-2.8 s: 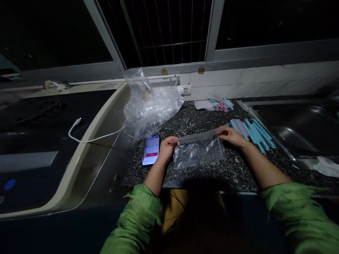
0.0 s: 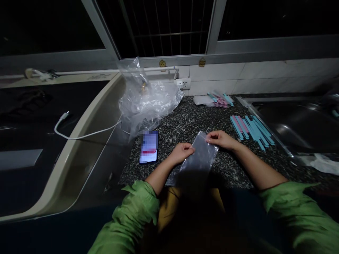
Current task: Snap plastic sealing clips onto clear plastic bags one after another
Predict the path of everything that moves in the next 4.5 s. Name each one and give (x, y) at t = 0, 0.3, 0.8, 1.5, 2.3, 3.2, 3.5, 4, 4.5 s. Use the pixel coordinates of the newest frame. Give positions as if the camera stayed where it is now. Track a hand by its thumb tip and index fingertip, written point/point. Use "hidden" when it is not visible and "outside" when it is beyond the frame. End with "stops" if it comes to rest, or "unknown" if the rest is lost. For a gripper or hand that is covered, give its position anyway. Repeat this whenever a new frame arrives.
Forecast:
clear plastic bag: (197, 161) (197, 164) (193, 161) (185, 159) (188, 161) (189, 161) (191, 159) (195, 155) (198, 148)
left hand: (197, 149)/(192, 153) (199, 145)/(193, 147) (188, 139)/(187, 143) (178, 135)/(178, 139) (186, 139)/(185, 143) (187, 139)/(184, 142) (190, 141)/(187, 145) (194, 143)/(190, 151) (195, 145)/(188, 153)
right hand: (205, 141)/(207, 143) (200, 148)/(201, 150) (201, 143)/(202, 144) (190, 138)/(192, 139) (190, 143)/(193, 145) (194, 142)/(197, 144) (196, 139)/(198, 142) (198, 135)/(201, 137) (207, 125)/(210, 128)

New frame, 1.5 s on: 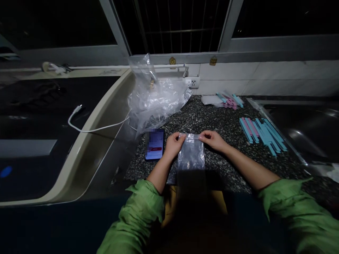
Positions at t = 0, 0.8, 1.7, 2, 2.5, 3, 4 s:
clear plastic bag: (191, 159) (194, 161) (195, 161) (198, 160) (202, 156) (206, 149) (196, 158)
left hand: (185, 135)/(185, 139) (193, 139)/(191, 143) (195, 139)/(191, 142) (197, 141)/(194, 145) (202, 144)/(197, 151) (203, 145)/(194, 153) (195, 136)/(195, 139)
right hand: (198, 139)/(199, 140) (197, 143)/(200, 146) (202, 142)/(204, 144) (203, 140)/(205, 142) (207, 135)/(209, 138) (216, 126)/(219, 129) (203, 136)/(203, 135)

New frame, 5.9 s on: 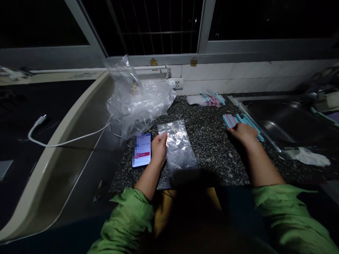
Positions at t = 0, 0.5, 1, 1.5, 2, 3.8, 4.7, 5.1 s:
clear plastic bag: (179, 150) (181, 159) (182, 159) (181, 162) (182, 160) hidden (186, 161) (185, 161)
light blue sealing clip: (227, 123) (227, 124) (213, 122) (187, 136) (184, 140) (185, 143) (185, 142) (183, 141)
left hand: (168, 132)/(168, 136) (178, 138)/(177, 142) (179, 139)/(177, 142) (180, 140)/(180, 142) (181, 141)/(179, 144) unknown
right hand: (227, 128)/(234, 130) (229, 132)/(235, 132) (217, 130)/(221, 131) (200, 142)/(202, 141) (197, 145)/(198, 143) (193, 145)/(192, 143) (195, 144)/(192, 142) (192, 143)/(190, 141)

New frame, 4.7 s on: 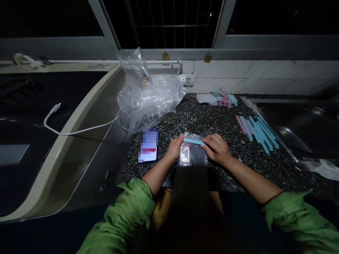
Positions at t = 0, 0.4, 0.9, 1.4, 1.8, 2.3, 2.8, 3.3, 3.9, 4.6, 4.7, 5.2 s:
clear plastic bag: (192, 161) (191, 161) (189, 160) (189, 159) (189, 159) (185, 158) stops
light blue sealing clip: (195, 142) (193, 140) (190, 138) (190, 138) (190, 137) (182, 134) (178, 132) (180, 131) (184, 130) (187, 132) (188, 132) (192, 132)
left hand: (186, 132)/(187, 143) (184, 131)/(186, 142) (181, 129)/(184, 140) (181, 129)/(183, 139) (180, 129)/(183, 139) (171, 129)/(175, 139) (166, 127)/(172, 137) (167, 127)/(173, 136) (168, 127)/(175, 135) stops
right hand: (203, 145)/(200, 142) (200, 143)/(198, 141) (197, 141)/(194, 139) (197, 140)/(194, 139) (197, 140)/(194, 138) (189, 137)/(187, 135) (184, 135)/(182, 133) (187, 134)/(185, 131) (190, 131)/(188, 129) (196, 127)/(194, 125) (197, 126)/(195, 125) (201, 124)/(199, 122)

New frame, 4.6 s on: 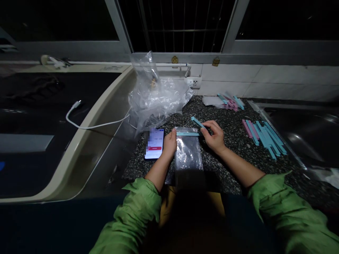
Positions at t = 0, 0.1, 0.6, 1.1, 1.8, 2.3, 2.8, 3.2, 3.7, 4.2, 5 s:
light blue sealing clip: (193, 133) (194, 133) (198, 133) (201, 133) (206, 131) (208, 130) (210, 130) (210, 131) stops
left hand: (175, 127)/(181, 135) (175, 127)/(181, 135) (175, 127)/(181, 134) (175, 126)/(181, 134) (173, 126)/(180, 132) (173, 125)/(180, 133) (173, 126)/(180, 132) (175, 127)/(182, 133) (177, 127)/(182, 136) (175, 128)/(183, 134) (183, 130)/(185, 134)
right hand: (202, 128)/(200, 126) (203, 128)/(201, 126) (207, 125)/(205, 124) (211, 124)/(209, 122) (218, 121)/(216, 119) (222, 120)/(221, 119) (227, 121)/(223, 121) (224, 124)/(221, 123) (216, 127)/(215, 124) (212, 130)/(211, 128) (210, 133)/(210, 131)

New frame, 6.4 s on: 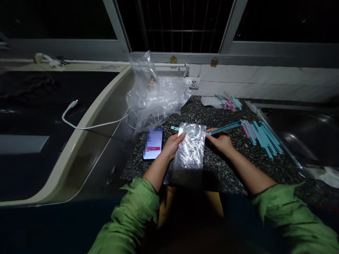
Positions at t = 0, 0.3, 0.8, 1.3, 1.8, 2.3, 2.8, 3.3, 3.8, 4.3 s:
light blue sealing clip: (208, 133) (207, 134) (206, 135) (206, 135) (205, 135) (205, 137) (203, 134) (198, 133) (194, 134) (191, 135)
right hand: (205, 134)/(205, 133) (204, 135)/(204, 134) (205, 136)/(205, 134) (204, 137)/(204, 135) (209, 134)/(209, 132) (207, 135)/(210, 133) (205, 137)/(205, 135) (203, 138)/(201, 136) (202, 140)/(199, 136) (200, 141)/(197, 137)

